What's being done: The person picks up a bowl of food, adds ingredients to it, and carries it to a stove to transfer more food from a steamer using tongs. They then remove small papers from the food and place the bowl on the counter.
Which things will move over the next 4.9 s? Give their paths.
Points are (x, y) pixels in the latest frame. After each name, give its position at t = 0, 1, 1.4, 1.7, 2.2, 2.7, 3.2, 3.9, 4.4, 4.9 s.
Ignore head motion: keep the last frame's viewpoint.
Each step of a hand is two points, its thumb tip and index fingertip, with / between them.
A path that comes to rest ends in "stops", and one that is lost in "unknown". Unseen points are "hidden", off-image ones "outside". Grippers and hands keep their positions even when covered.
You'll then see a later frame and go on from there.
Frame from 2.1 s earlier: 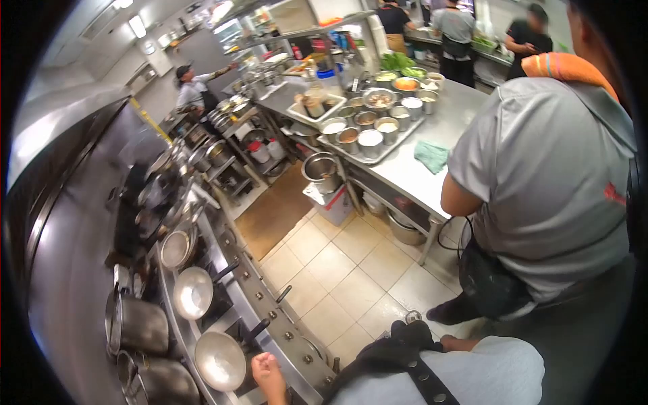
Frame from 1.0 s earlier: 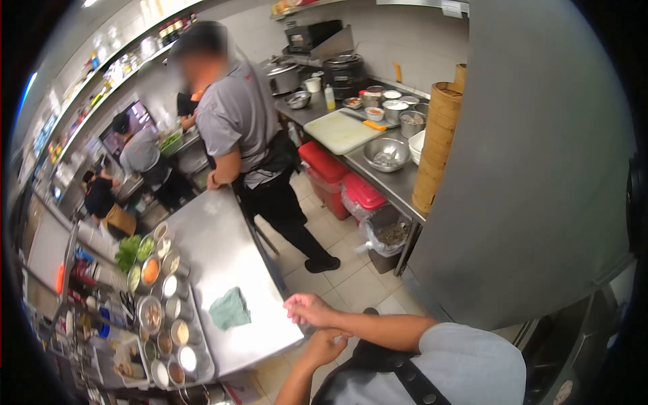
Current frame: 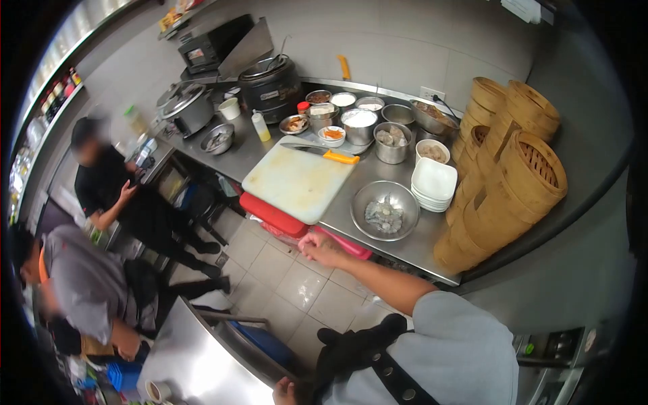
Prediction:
deep steel container: (398, 115) (398, 115) (395, 113) (393, 108) (382, 94) (290, 143) (271, 169) stops
small steel bowl of orange-brown food: (294, 125) (294, 125) (294, 125) (294, 125) (294, 125) (294, 125) (293, 122) (288, 124) (260, 146) (256, 146)
green cabbage roll: hidden (390, 114) (393, 117) (391, 114) (385, 103) (301, 156) (281, 183) stops
left hand: (291, 383)/(288, 376) (225, 233)/(224, 233) (230, 233)/(230, 234) (233, 225)/(232, 226) (236, 225)/(234, 227) (247, 192)/(247, 190) (235, 233)/(234, 232) (233, 264)/(231, 263) (231, 260)/(228, 259) (231, 256)/(229, 258)
right hand: (302, 243)/(301, 245) (400, 114)/(406, 122) (402, 117)/(408, 123) (401, 111)/(407, 117) (393, 100)/(397, 103) (307, 131)/(312, 134) (279, 125)/(282, 127) (282, 128)/(283, 129) (261, 151)/(262, 151) (291, 134)/(291, 134)

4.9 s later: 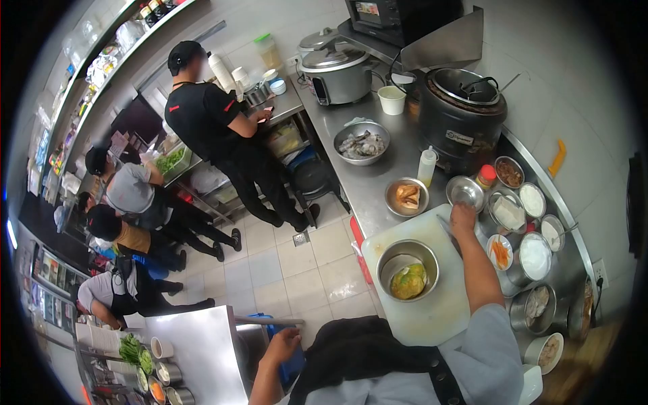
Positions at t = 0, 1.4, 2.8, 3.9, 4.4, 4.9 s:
deep steel container: (408, 270) (408, 270) (406, 271) (401, 285) (384, 277) (284, 306)
small shallow steel bowl: (465, 193) (465, 192) (455, 293) stops
green cabbage roll: (408, 280) (408, 280) (410, 281) (394, 285) (436, 288) (445, 301)
left hand: (299, 334)/(296, 329) (297, 334)/(295, 328) (387, 275)/(384, 279) (376, 282)/(372, 287) (356, 277)/(350, 282) (264, 316)/(263, 320)
right hand: (456, 210)/(456, 207) (455, 206)/(456, 204) (450, 315)/(449, 308) (405, 284)/(407, 279) (458, 287)/(459, 283) (462, 292)/(464, 297)

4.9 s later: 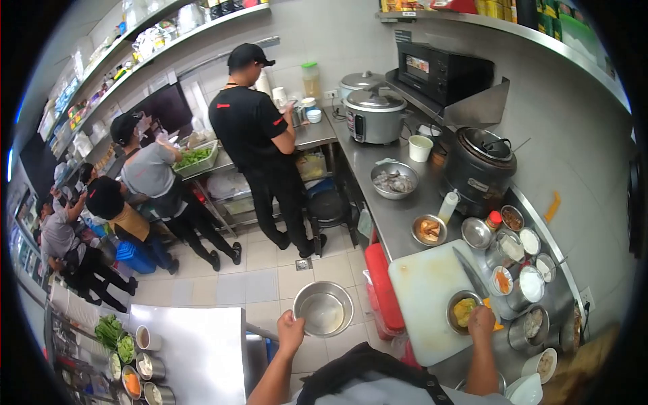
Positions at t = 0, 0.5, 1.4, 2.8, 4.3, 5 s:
deep steel container: (323, 309) (221, 386) outside hidden hidden hidden
green cabbage roll: (464, 312) (424, 366) hidden hidden hidden hidden
left hand: (300, 317)/(299, 320) outside unknown
right hand: (475, 307)/(477, 312) (289, 361)/(282, 350) outside unknown

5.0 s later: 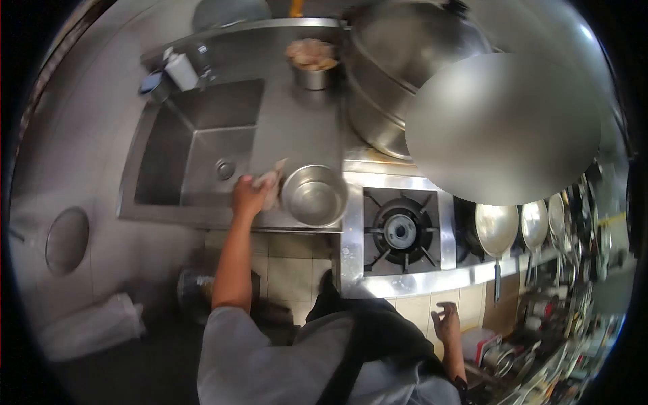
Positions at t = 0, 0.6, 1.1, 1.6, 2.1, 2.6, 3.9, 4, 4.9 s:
domed steel steamer lid: (417, 46) (417, 46) (417, 46) (417, 46) (417, 46) (417, 46) (258, 33) (242, 62) (269, 141)
metal tongs: hidden hidden hidden hidden (490, 382) (497, 350) (572, 234) (574, 209) (452, 81)
pinkish rag: (270, 184) hidden hidden hidden hidden hidden (278, 198) stops

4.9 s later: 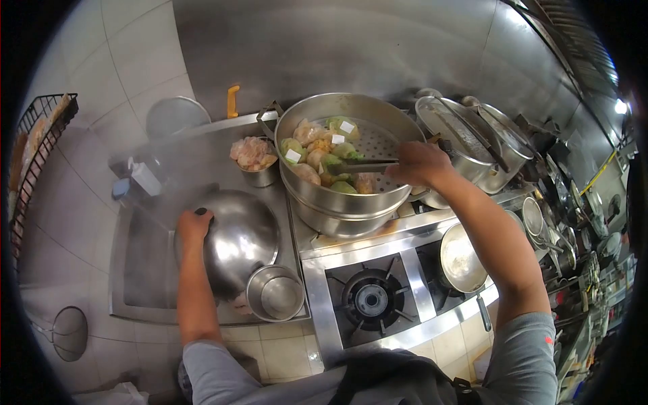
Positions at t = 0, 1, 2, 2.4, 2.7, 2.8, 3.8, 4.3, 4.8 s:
metal tongs: (367, 165) (371, 184) (365, 155) (387, 147) (380, 137) (372, 157) (303, 148) (343, 112) (313, 283)
green cabbage roll: (332, 165) (307, 192) (278, 302) (278, 302) (278, 302) (278, 302) hidden hidden hidden
green cabbage roll: (346, 152) hidden (343, 155) (352, 157) (328, 135) (313, 157) (276, 295) (276, 295) hidden
green cabbage roll: (292, 151) (292, 151) (292, 151) (292, 151) (292, 151) (292, 151) (291, 150) (305, 112) (275, 294)
right hand: (392, 167)/(404, 164) (426, 196)/(439, 179) (386, 155)/(393, 146) (413, 152)/(422, 144) (433, 155)/(442, 142) (425, 172)/(435, 155) (329, 147)/(334, 142) (381, 125)/(399, 119) (345, 285)/(363, 270)

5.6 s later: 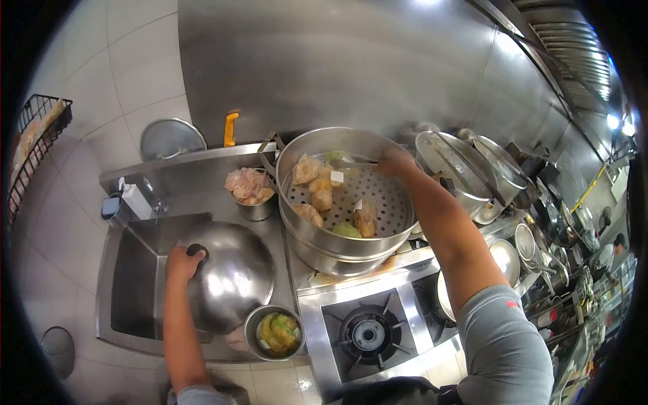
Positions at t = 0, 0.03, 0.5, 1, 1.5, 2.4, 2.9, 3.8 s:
metal tongs: (359, 164) (359, 164) (382, 150) (369, 197) (307, 336) (371, 220) (380, 223) (417, 214)
green cabbage roll: (340, 162) (340, 162) (345, 146) (312, 183) (272, 338) (276, 332) stops
green cabbage roll: (346, 231) (346, 231) (346, 231) (346, 231) (346, 231) (346, 231) (343, 224) (338, 199)
right hand: (371, 166)/(384, 162) (371, 166)/(384, 162) (410, 164)/(416, 161) (426, 221)/(435, 201) (336, 339)/(350, 328) (402, 220)/(416, 213) (404, 227)/(413, 217) (465, 230)/(470, 202)

